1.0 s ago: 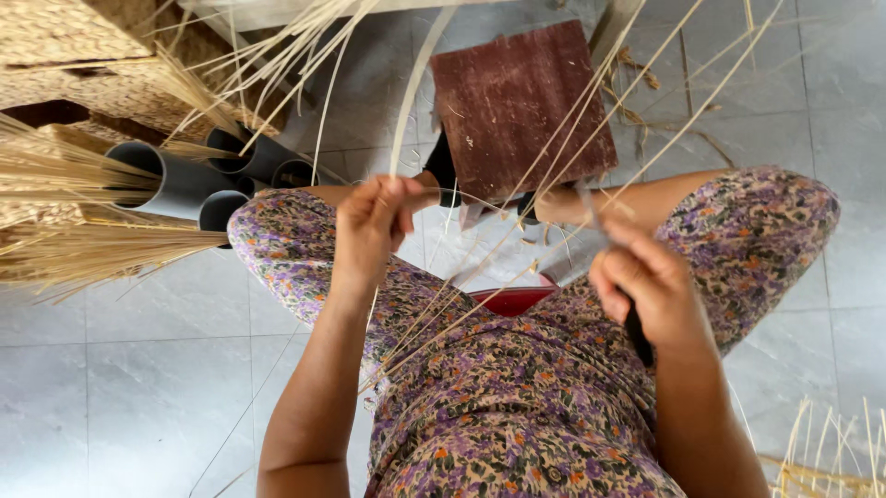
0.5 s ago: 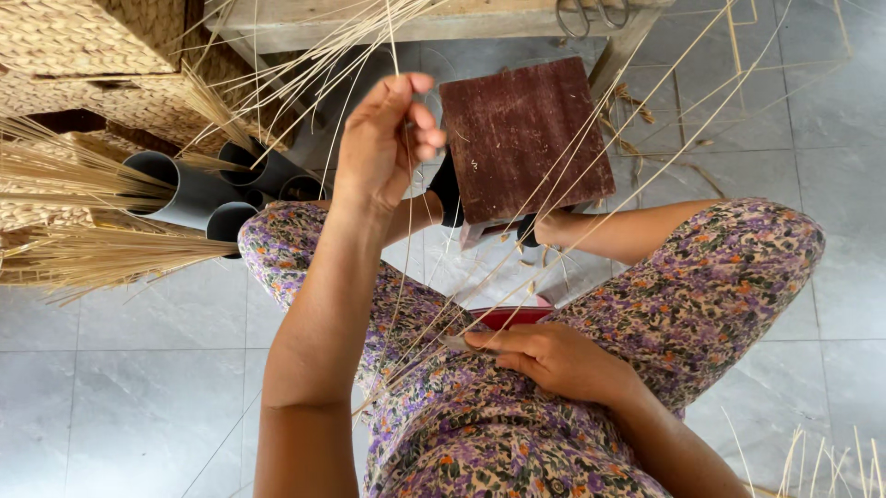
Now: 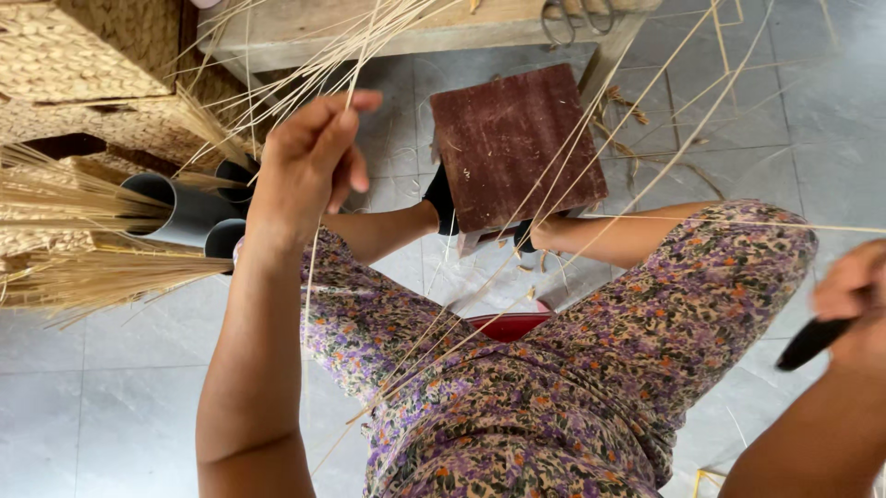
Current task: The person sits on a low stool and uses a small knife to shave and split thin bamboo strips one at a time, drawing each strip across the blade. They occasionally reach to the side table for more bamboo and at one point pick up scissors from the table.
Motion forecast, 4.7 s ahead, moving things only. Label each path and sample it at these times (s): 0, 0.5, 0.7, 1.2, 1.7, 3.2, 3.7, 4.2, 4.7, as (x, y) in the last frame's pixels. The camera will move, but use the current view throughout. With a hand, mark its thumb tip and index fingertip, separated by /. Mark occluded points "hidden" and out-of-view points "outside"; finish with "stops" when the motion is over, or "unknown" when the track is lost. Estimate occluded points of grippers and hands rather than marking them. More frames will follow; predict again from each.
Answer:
small black-handled knife: (825, 335) outside outside (696, 324) (570, 262) (512, 53) stops
dark metal scissors: (576, 15) (576, 15) (576, 15) (576, 15) (576, 15) (576, 15) (573, 33) (656, 63) (579, 86)
thin bamboo strip: (339, 138) (372, 207) (398, 217) (527, 185) (548, 187) (419, 13) (433, 5) outside (475, 14)
split-off bamboo sliver: (775, 224) outside (821, 150) (720, 183) hidden hidden hidden hidden hidden
left hand: (352, 114)/(376, 105) (371, 226)/(389, 215) (395, 247)/(411, 240) (516, 252)/(518, 198) (592, 272)/(607, 236) (409, 21)/(421, 17) (426, 12)/(437, 11) outside (470, 24)/(477, 9)
right hand: (805, 275)/(813, 236) outside outside (664, 253)/(637, 206) (571, 264)/(540, 225) (560, 25)/outside (578, 45)/(593, 1) (661, 34)/(662, 8) (569, 75)/(568, 44)

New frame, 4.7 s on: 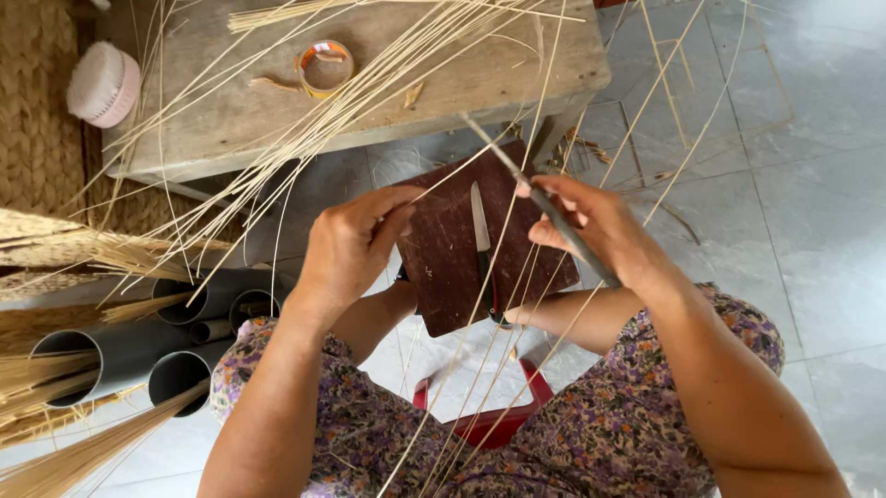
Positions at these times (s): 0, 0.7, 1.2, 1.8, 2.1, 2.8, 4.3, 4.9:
small black-handled knife: (483, 249) (483, 249) (483, 249) (483, 249) (483, 249) (483, 249) (522, 266) (563, 288)
dark metal scissors: (540, 198) (511, 178) (490, 239) (468, 231) (471, 240) (577, 173) (535, 123) hidden
thin bamboo strip: (413, 201) (271, 157) (115, 178) (99, 215) (74, 158) hidden hidden hidden
thin bamboo strip: (511, 205) (511, 205) (511, 205) (511, 205) (511, 205) (511, 205) (472, 271) (528, 271)
left hand: (409, 212)/(414, 194) (272, 178)/(283, 164) (86, 189)/(84, 161) (62, 222)/(63, 204) (43, 166)/(53, 158) (342, 179)/(352, 178) (461, 286)/(469, 270) (502, 301)/(505, 297)
right hand: (529, 237)/(523, 194) (473, 236)/(468, 197) (471, 283)/(463, 245) (449, 254)/(437, 249) (461, 261)/(446, 254) (573, 160)/(572, 159) (520, 245)/(513, 234) (538, 271)/(535, 273)

